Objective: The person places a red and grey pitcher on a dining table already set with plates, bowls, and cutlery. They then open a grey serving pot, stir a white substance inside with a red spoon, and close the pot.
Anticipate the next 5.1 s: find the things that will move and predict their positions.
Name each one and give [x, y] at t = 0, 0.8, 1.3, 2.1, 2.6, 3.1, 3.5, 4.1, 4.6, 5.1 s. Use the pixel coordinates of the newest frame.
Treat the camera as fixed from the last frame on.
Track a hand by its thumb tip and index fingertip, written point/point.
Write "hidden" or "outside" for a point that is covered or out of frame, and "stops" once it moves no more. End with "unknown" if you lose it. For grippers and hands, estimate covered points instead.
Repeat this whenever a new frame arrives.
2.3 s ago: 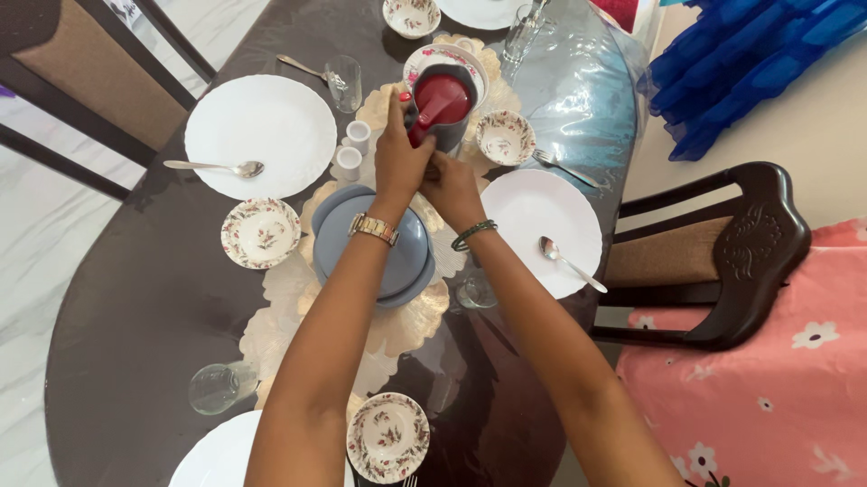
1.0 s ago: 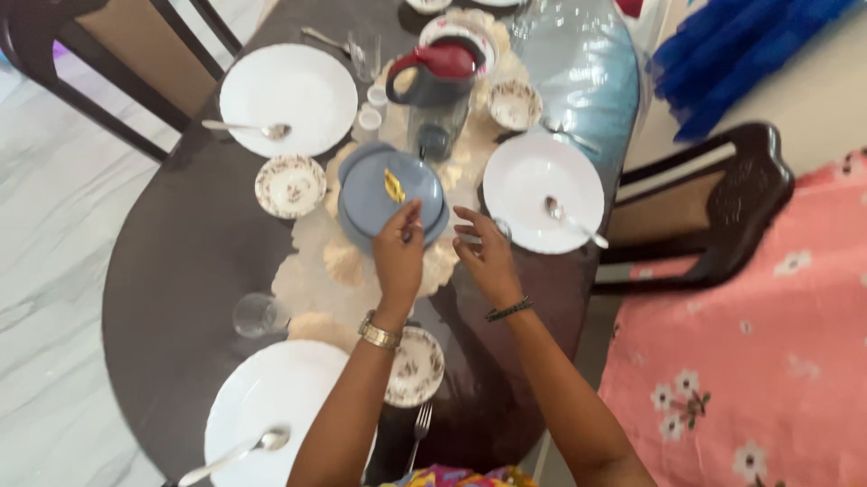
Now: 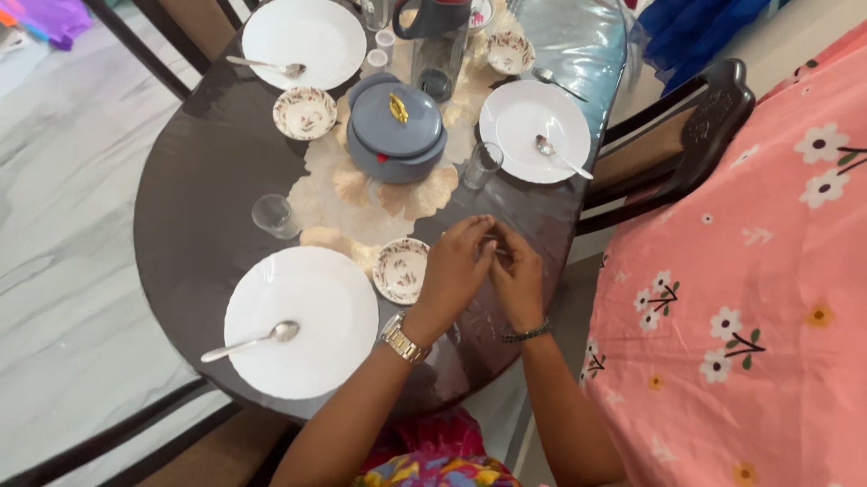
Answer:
left hand: [492, 244]/[490, 220] [382, 332]/[380, 313] [244, 402]/[259, 370] [229, 385]/[243, 360] [31, 373]/[56, 322] outside outside [36, 172]/[70, 152] [123, 189]/[162, 171] [201, 156]/[221, 172]
right hand: [489, 247]/[492, 221] [391, 327]/[394, 289] [254, 399]/[261, 360] [237, 392]/[255, 355] [62, 374]/[73, 314] outside outside [60, 171]/[79, 152] [118, 174]/[147, 160] [190, 167]/[212, 164]

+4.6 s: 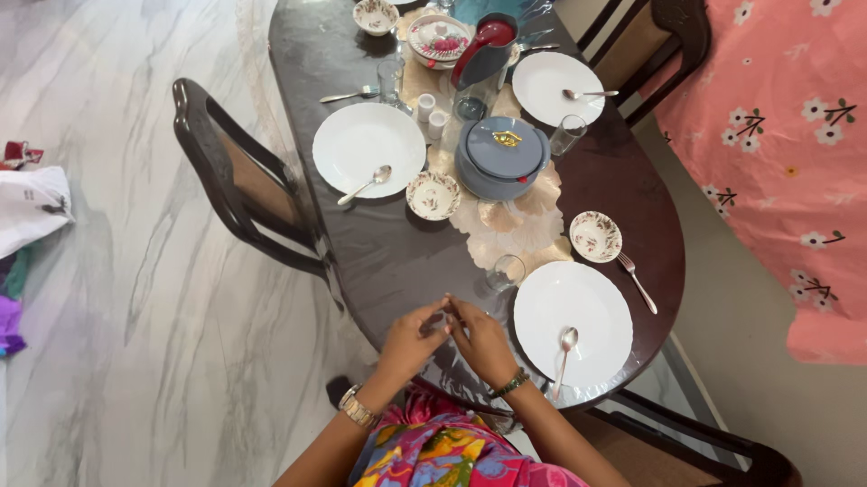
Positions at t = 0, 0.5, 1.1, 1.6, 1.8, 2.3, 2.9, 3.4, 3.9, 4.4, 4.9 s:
grey serving pot: [500, 162] [500, 162] [500, 162] [500, 162] [500, 162] [495, 162] [496, 166] [502, 154] [507, 147] [465, 130] [422, 149]
grey pot lid with gold handle: [504, 146] [504, 146] [504, 146] [505, 152] [505, 151] [511, 141] [529, 156] [567, 201] [579, 210] [539, 196] [504, 182]
left hand: [448, 329]/[443, 300] [444, 271]/[453, 273] [460, 154]/[455, 151] [470, 158]/[462, 160] [470, 156]/[463, 167] [471, 147]/[465, 158] [475, 155]/[462, 152] [481, 148]/[476, 132] [479, 148]/[472, 149] [428, 142]/[427, 130] [383, 169]/[382, 154]
right hand: [450, 318]/[449, 296] [453, 281]/[455, 269] [492, 161]/[498, 136] [511, 154]/[510, 140] [508, 148]/[510, 141] [521, 141]/[522, 138] [542, 162]/[550, 155] [579, 210]/[589, 206] [591, 222]/[602, 220] [547, 197]/[548, 193] [507, 185]/[506, 183]

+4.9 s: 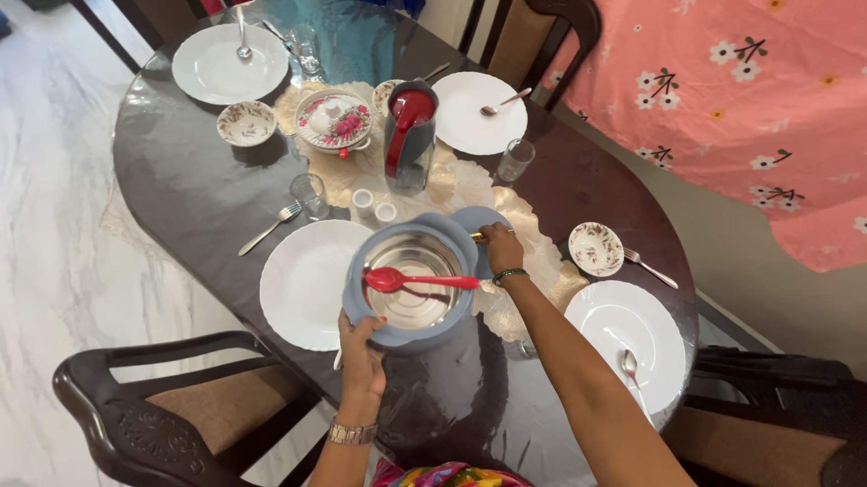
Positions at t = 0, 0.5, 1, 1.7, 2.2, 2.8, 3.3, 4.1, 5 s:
grey serving pot: [412, 280] [436, 304] [485, 364] [540, 404] [602, 426] [602, 439] [604, 437] [580, 428] [583, 422]
red serving spoon: [416, 280] [416, 280] [523, 403] [661, 451] [672, 486] [734, 401] [731, 391] [685, 463] [687, 434]
left hand: [378, 322]/[358, 295] [408, 337]/[372, 302] [455, 389]/[410, 335] [510, 431]/[457, 365] [564, 447]/[514, 378] [561, 453]/[512, 396] [563, 450]/[513, 393] [540, 440]/[496, 374] [550, 434]/[499, 373]
right hand: [483, 237]/[480, 234] [523, 264]/[522, 257] [516, 389]/[523, 374] [612, 437]/[614, 428] [618, 480]/[614, 479] [660, 413]/[648, 410] [656, 400]/[652, 394] [634, 460]/[628, 452] [643, 450]/[632, 450]

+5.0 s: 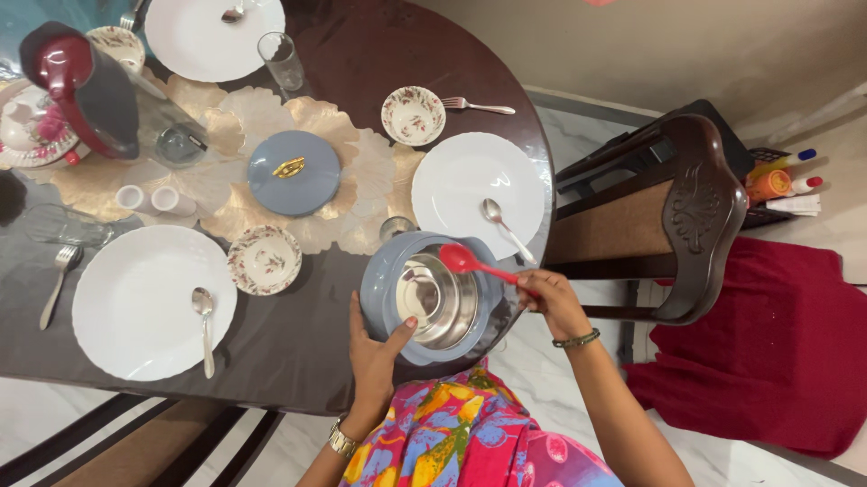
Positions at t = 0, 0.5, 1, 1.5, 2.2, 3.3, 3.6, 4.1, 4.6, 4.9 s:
grey serving pot: [431, 298] [440, 293] [440, 297] [402, 315] [355, 338] [447, 313] [442, 326] [443, 322] [446, 341] [422, 363]
red serving spoon: [484, 268] [496, 217] [503, 204] [453, 287] [399, 353] [516, 240] [502, 228] [506, 226] [491, 315] [460, 328]
left hand: [413, 322]/[358, 291] [425, 323]/[365, 294] [421, 328]/[364, 299] [376, 349]/[330, 310] [337, 377]/[283, 347] [429, 347]/[385, 317] [423, 357]/[377, 335] [426, 353]/[378, 331] [423, 378]/[379, 338] [394, 402]/[351, 357]
right hand: [524, 279]/[516, 284] [522, 234]/[516, 235] [529, 227]/[524, 222] [502, 283]/[493, 280] [436, 338]/[434, 344] [545, 265]/[538, 266] [522, 250]/[518, 247] [524, 250]/[520, 244] [537, 320]/[526, 318] [510, 342]/[500, 332]

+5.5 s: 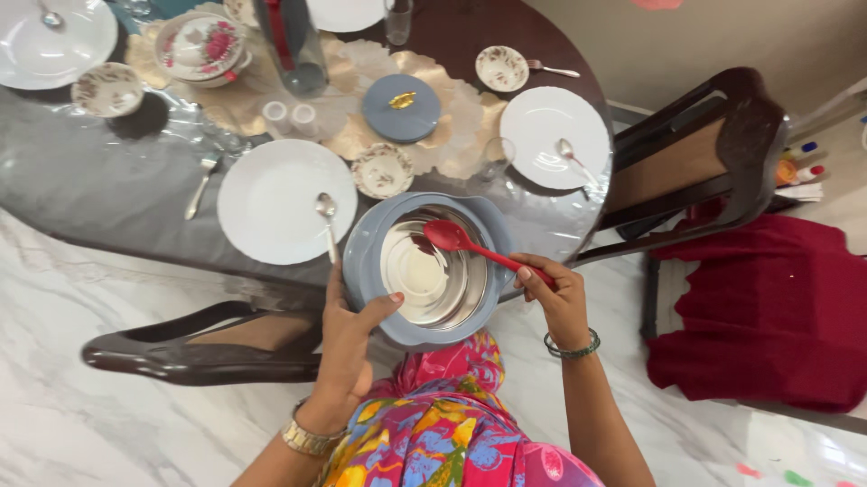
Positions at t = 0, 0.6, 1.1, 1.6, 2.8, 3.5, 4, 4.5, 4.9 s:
grey serving pot: [428, 268] [308, 211] [194, 188] [173, 193] [179, 190] [171, 187] [143, 184] stops
red serving spoon: [482, 252] [373, 207] [272, 202] [241, 213] [250, 213] [221, 240] [300, 229] [317, 232] [287, 213]
left hand: [396, 301]/[357, 254] [257, 225]/[229, 188] [122, 197]/[137, 156] [105, 195]/[132, 157] [123, 194]/[135, 161] [120, 198]/[123, 162] [86, 201]/[90, 168] stops
right hand: [523, 271]/[514, 259] [410, 221]/[404, 210] [300, 225]/[302, 213] [264, 233]/[270, 224] [273, 229]/[275, 222] [258, 245]/[254, 245] [332, 238]/[325, 237] [341, 246]/[339, 241] [319, 221]/[314, 219]

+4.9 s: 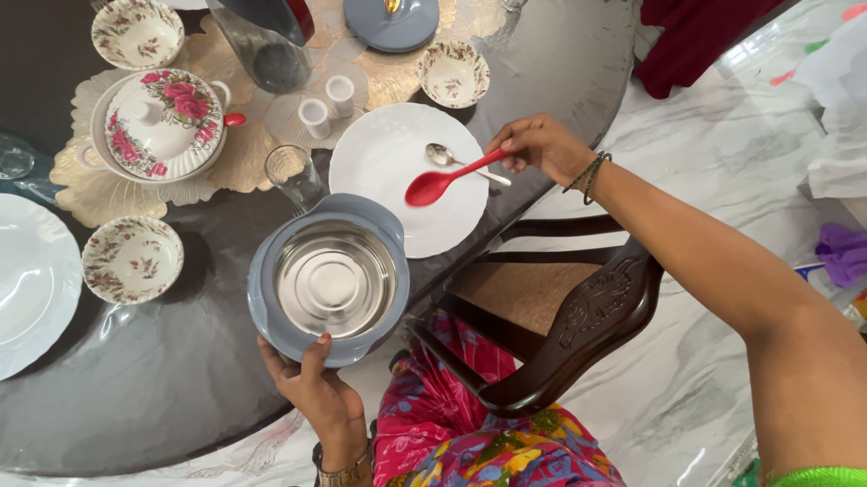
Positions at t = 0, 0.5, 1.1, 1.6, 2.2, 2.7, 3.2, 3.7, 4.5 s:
grey serving pot: [328, 280] [346, 276] [355, 277] [360, 272] [357, 271] [353, 281] [358, 284] [369, 299] [329, 333]
red serving spoon: [457, 173] [405, 248] [421, 268] [427, 238] [442, 154] [441, 187] [445, 160] [406, 255] [377, 294]
left hand: [326, 339]/[265, 322] [343, 335]/[280, 319] [352, 335]/[285, 318] [353, 330]/[291, 313] [360, 326]/[297, 320] [357, 337]/[294, 348] [360, 341]/[293, 344] [369, 361]/[300, 355] [308, 408]/[265, 379]
right hand: [504, 144]/[490, 151] [450, 225]/[436, 227] [458, 231]/[447, 240] [469, 196]/[459, 208] [488, 142]/[472, 148] [476, 175]/[463, 179] [492, 143]/[477, 152] [453, 226]/[436, 232] [418, 260]/[404, 265]

